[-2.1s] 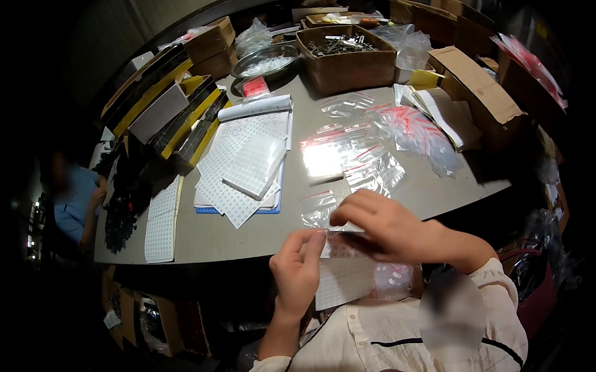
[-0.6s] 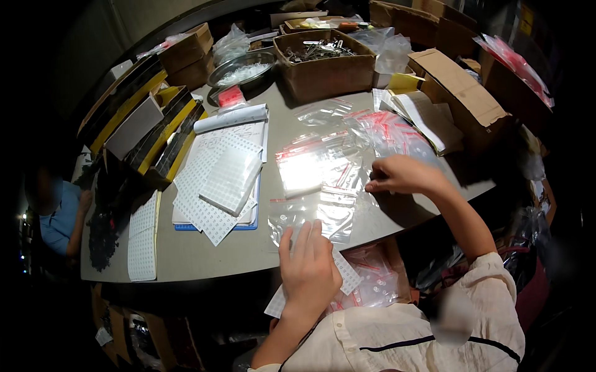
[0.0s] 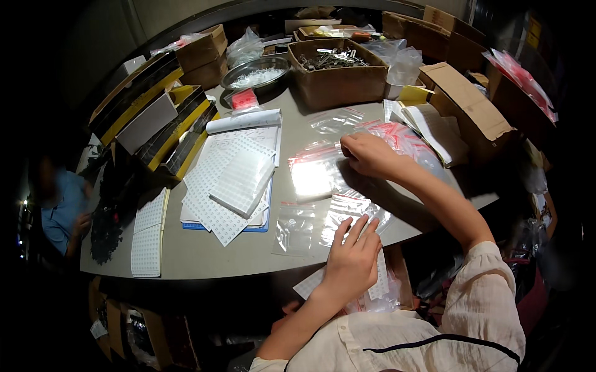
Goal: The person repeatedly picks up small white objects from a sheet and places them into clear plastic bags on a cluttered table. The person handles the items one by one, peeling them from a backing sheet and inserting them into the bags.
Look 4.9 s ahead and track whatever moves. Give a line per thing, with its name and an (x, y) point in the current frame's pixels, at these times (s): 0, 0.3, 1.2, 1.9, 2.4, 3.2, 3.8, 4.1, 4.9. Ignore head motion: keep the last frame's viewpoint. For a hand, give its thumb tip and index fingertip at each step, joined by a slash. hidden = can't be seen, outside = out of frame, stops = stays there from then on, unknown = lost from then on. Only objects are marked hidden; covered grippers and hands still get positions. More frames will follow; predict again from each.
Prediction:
white sheet of round number stickers: (337, 277) (347, 277) (349, 281) (336, 266) (335, 273) (339, 269) (340, 266) (338, 263) (343, 258)
loose bunch of clear zip bags: (354, 214) (348, 211) (341, 205) stops
left hand: (376, 247)/(379, 227) (347, 244)/(349, 237) (331, 256)/(325, 247) (319, 243)/(318, 238) (315, 227)/(313, 224) (314, 230)/(311, 226) (314, 228)/(313, 221) (317, 222)/(313, 217) (309, 220)/(308, 222)
right hand: (354, 158)/(352, 151) (373, 160)/(382, 146) (363, 255)/(360, 235) (364, 230)/(363, 222) (368, 235)/(360, 231) (367, 160)/(375, 150) (351, 152)/(349, 144) (320, 137)/(312, 130) (304, 141)/(304, 128)

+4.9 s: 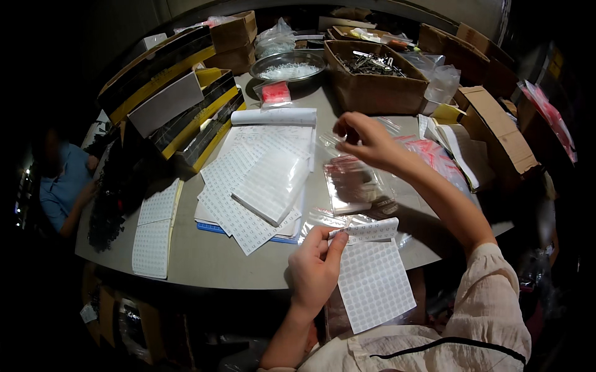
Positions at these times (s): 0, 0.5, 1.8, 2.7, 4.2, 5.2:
right hand: (338, 149)/(339, 135) (369, 231)/(365, 222) (379, 170)/(384, 164) (404, 191)/(398, 176) (406, 176)/(409, 171) (389, 163)/(374, 149)

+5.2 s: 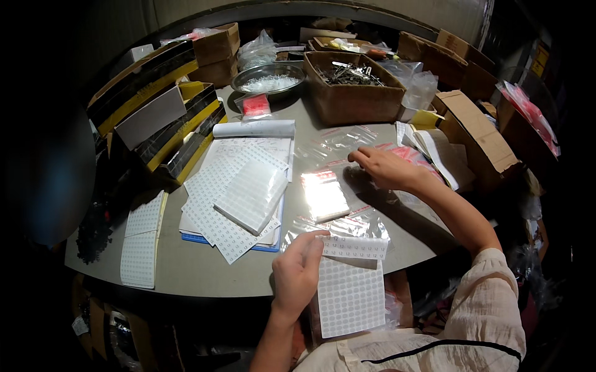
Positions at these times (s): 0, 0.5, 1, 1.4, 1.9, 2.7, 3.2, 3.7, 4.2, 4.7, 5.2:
clear zip bag with red stripe: hidden hidden hidden hidden hidden hidden hidden hidden (370, 186) (382, 194) (417, 215)
left hand: (319, 241)/(323, 236) (318, 243)/(316, 248) (320, 241)/(317, 246) (322, 240)/(320, 245) (323, 243)/(321, 245) (324, 242)/(321, 244) (322, 242)/(319, 244) (323, 241)/(320, 244) (320, 243)/(317, 245) stops
right hand: (370, 170)/(355, 156) (345, 233)/(341, 216) (351, 245)/(345, 239) (349, 132)/(351, 133) (352, 169)/(357, 161) (361, 184)/(362, 170) (342, 244)/(336, 234) (326, 199)/(332, 188) (371, 189)/(388, 179) (385, 222)/(383, 199) (410, 210)/(407, 194)

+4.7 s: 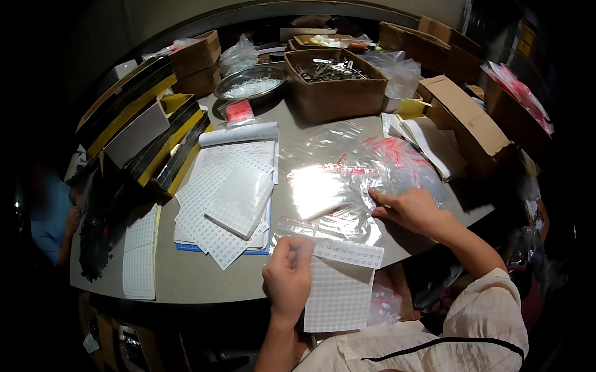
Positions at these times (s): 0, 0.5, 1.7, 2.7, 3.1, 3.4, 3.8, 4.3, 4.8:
white sheet of round number stickers: (340, 287) (339, 286) (356, 291) (352, 290) (342, 286) (341, 289) (338, 283) stops
clear zip bag with red stripe: (371, 188) (408, 206) stops
left hand: (307, 244)/(305, 246) (305, 244)/(303, 246) (327, 265)/(328, 251) (334, 266)/(326, 261) (327, 260)/(320, 258) (320, 251)/(315, 252) (314, 244)/(308, 243) (316, 247)/(310, 244) (315, 244)/(312, 239)
right hand: (377, 216)/(373, 193) (401, 201)/(397, 186) (367, 264)/(355, 255) (371, 268)/(369, 252) (375, 252)/(367, 238) (370, 250)/(361, 242) (359, 189)/(361, 185) (369, 182)/(365, 174) (350, 183)/(340, 172)

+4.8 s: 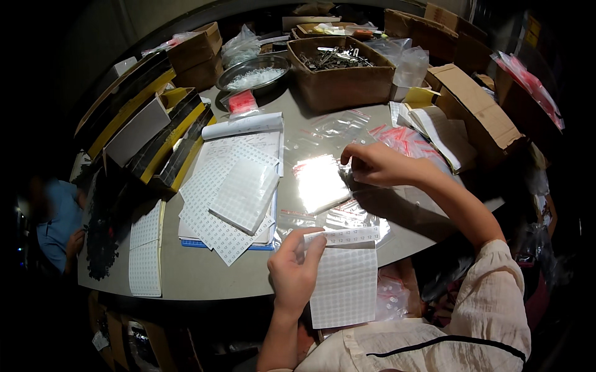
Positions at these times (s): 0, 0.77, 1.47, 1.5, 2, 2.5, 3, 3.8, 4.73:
white sheet of round number stickers: (343, 280) (344, 279) (344, 280) (344, 280) (342, 292) (315, 328) (312, 322) (283, 334) (292, 331)
clear zip bag with red stripe: hidden hidden hidden hidden (292, 241) (292, 241) (320, 278) hidden hidden
loose bunch of clear zip bags: (352, 217) (352, 217) (352, 217) (352, 217) (352, 217) (337, 238) (355, 225) hidden hidden
left hand: (321, 239)/(319, 234) (320, 239)/(318, 234) (320, 239)/(318, 235) (320, 239)/(317, 235) (321, 268)/(322, 262) (275, 316)/(280, 306) (257, 310)/(260, 302) (214, 313)/(226, 310) (226, 310)/(238, 311)
right hand: (358, 175)/(347, 164) (368, 180)/(364, 170) (364, 183)/(354, 175) (363, 184)/(353, 174) (360, 193)/(356, 184) (331, 228)/(330, 218) (331, 234)/(318, 223) (394, 172)/(388, 158) (335, 298)/(343, 292)

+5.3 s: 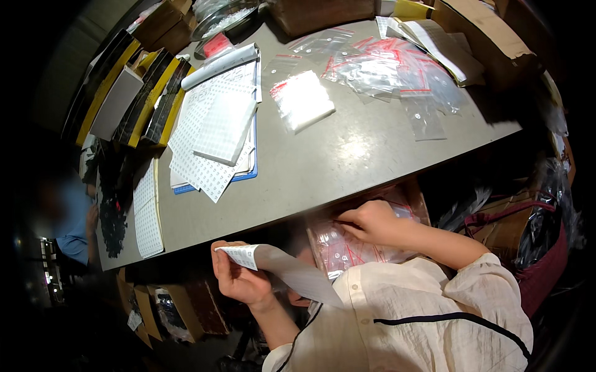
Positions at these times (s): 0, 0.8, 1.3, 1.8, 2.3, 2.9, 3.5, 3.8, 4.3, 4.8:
white sheet of round number stickers: (284, 268) (273, 260) (305, 212) (331, 206) (335, 217) (334, 212) (326, 210) (326, 212) (339, 222) (338, 220)
neat stack of small zip bags: (303, 101) (303, 101) (303, 101) (303, 101) (303, 101) (303, 101) (290, 109) (304, 115) (309, 113) (309, 113)
left hand: (214, 252)/(226, 250) (204, 248)/(216, 242) (237, 179)/(245, 176) (284, 159)/(288, 151) (298, 162)/(298, 166) (292, 162)/(292, 165) (286, 179)/(288, 176) (295, 176)/(297, 174) (297, 167)/(295, 168) (294, 162)/(294, 172)
right hand: (341, 229)/(347, 223) (391, 208)/(378, 196) (388, 139)/(388, 88) (359, 89)/(353, 67) (348, 159)/(333, 143) (338, 127)/(325, 113) (289, 127)/(270, 108) (327, 148)/(296, 127) (343, 160)/(337, 147) (345, 141)/(343, 132)

